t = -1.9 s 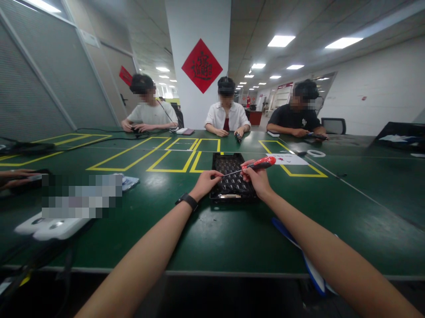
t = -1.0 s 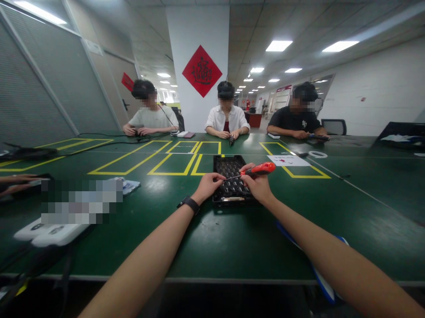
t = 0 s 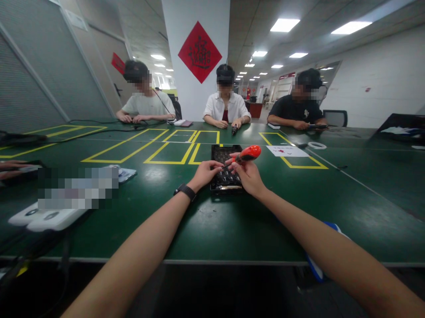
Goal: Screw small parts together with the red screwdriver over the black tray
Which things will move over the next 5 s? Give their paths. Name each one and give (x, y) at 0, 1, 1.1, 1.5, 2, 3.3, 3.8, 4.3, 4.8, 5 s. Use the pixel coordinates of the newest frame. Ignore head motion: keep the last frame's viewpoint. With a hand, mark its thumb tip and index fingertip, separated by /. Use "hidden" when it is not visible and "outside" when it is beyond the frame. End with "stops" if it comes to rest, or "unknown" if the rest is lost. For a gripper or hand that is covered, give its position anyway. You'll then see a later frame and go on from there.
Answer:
red and black screwdriver: (244, 156) (260, 149) (261, 148) (257, 149) (255, 149) (251, 146) stops
left hand: (223, 169)/(224, 167) (209, 166)/(209, 159) (209, 163)/(214, 161) (229, 164)/(229, 179) (226, 161)/(231, 180) (236, 176)/(235, 178) stops
right hand: (236, 164)/(231, 157) (256, 153)/(250, 155) (255, 153)/(249, 155) (252, 154)/(247, 156) (249, 155)/(244, 156) (249, 155)/(242, 152) (247, 156)/(241, 153) (247, 156)/(242, 152) stops

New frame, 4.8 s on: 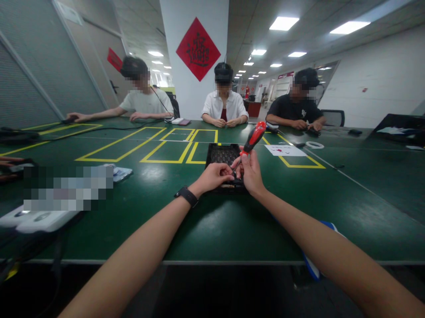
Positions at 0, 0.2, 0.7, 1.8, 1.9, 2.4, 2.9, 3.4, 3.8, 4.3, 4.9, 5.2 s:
red and black screwdriver: (249, 146) (248, 146) (250, 146) (251, 145) (251, 145) (251, 146) (253, 145) (256, 149) (249, 150) (263, 152) stops
left hand: (235, 178)/(232, 177) (234, 177)/(235, 177) (234, 178)/(231, 177) (235, 179)/(231, 177) (234, 178)/(231, 177) (235, 179)/(231, 177) (235, 177)/(234, 175) (228, 170)/(234, 167) (228, 166)/(232, 165) (228, 173)/(231, 168) (224, 173)/(230, 167) (224, 173)/(230, 169)
right hand: (246, 155)/(241, 150) (247, 155)/(241, 150) (247, 154)/(242, 149) (248, 154)/(242, 151) (249, 154)/(242, 150) (247, 155)/(242, 151) (249, 154)/(244, 150) (249, 155)/(246, 151) (243, 155)/(242, 155) (257, 152)/(254, 153) stops

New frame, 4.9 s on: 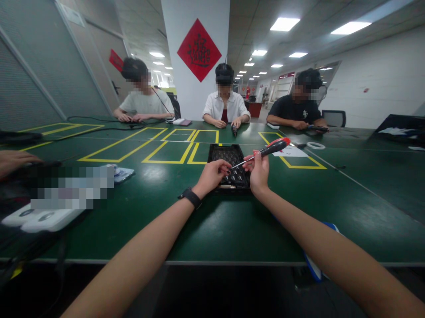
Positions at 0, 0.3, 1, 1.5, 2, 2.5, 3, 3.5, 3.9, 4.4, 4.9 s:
red and black screwdriver: (264, 152) (264, 151) (265, 152) (262, 152) (260, 153) (261, 151) (263, 151) (260, 146) (258, 149) (266, 147) (255, 148)
left hand: (225, 174)/(231, 168) (225, 174)/(231, 169) (229, 173)/(227, 172) (228, 176)/(227, 171) (230, 177)/(230, 170) (230, 174)/(232, 171) (227, 175)/(232, 171) (225, 176)/(233, 171) (226, 176)/(232, 171) (231, 165)/(234, 174) (234, 165)/(233, 181)
right hand: (261, 152)/(255, 153) (260, 152)/(255, 153) (260, 153)/(255, 153) (257, 153)/(253, 153) (256, 153)/(251, 153) (255, 152)/(250, 153) (259, 153)/(254, 152) (253, 153)/(249, 150) (250, 155)/(246, 152) (261, 153)/(255, 154) (249, 156)/(246, 156)

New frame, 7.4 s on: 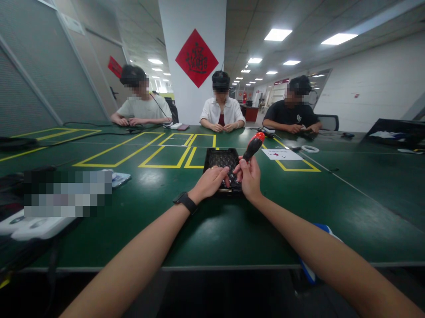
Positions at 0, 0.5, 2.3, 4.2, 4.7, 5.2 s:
red and black screwdriver: (250, 152) (255, 152) (260, 153) (260, 153) (259, 150) (252, 148)
right hand: (244, 161)/(241, 159) (248, 159)/(244, 159) (255, 157)/(251, 158) (255, 157)/(250, 157) (252, 157)/(248, 156) (247, 157)/(242, 154)

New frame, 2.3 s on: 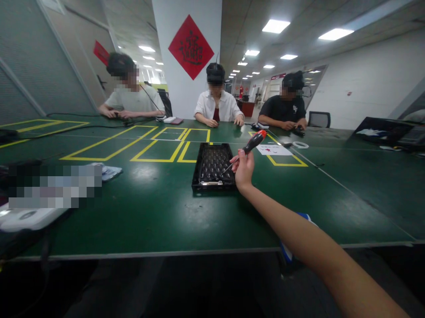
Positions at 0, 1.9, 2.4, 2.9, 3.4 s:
red and black screwdriver: (249, 148) (249, 147) (248, 144) (241, 142) (238, 142)
right hand: (244, 151)/(240, 152) (244, 151)/(240, 152) (240, 151)/(237, 150) (236, 151)/(232, 148) (233, 153)/(230, 149)

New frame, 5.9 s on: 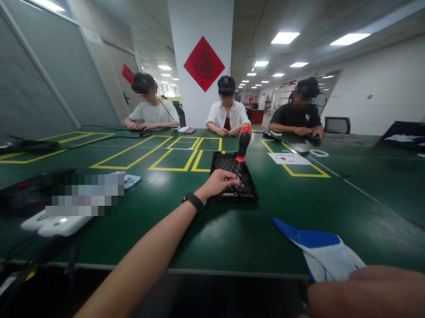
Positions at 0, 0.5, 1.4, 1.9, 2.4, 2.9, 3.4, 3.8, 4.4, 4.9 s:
red and black screwdriver: (242, 151) (241, 149) (249, 158) (249, 154) (250, 154) (247, 154) stops

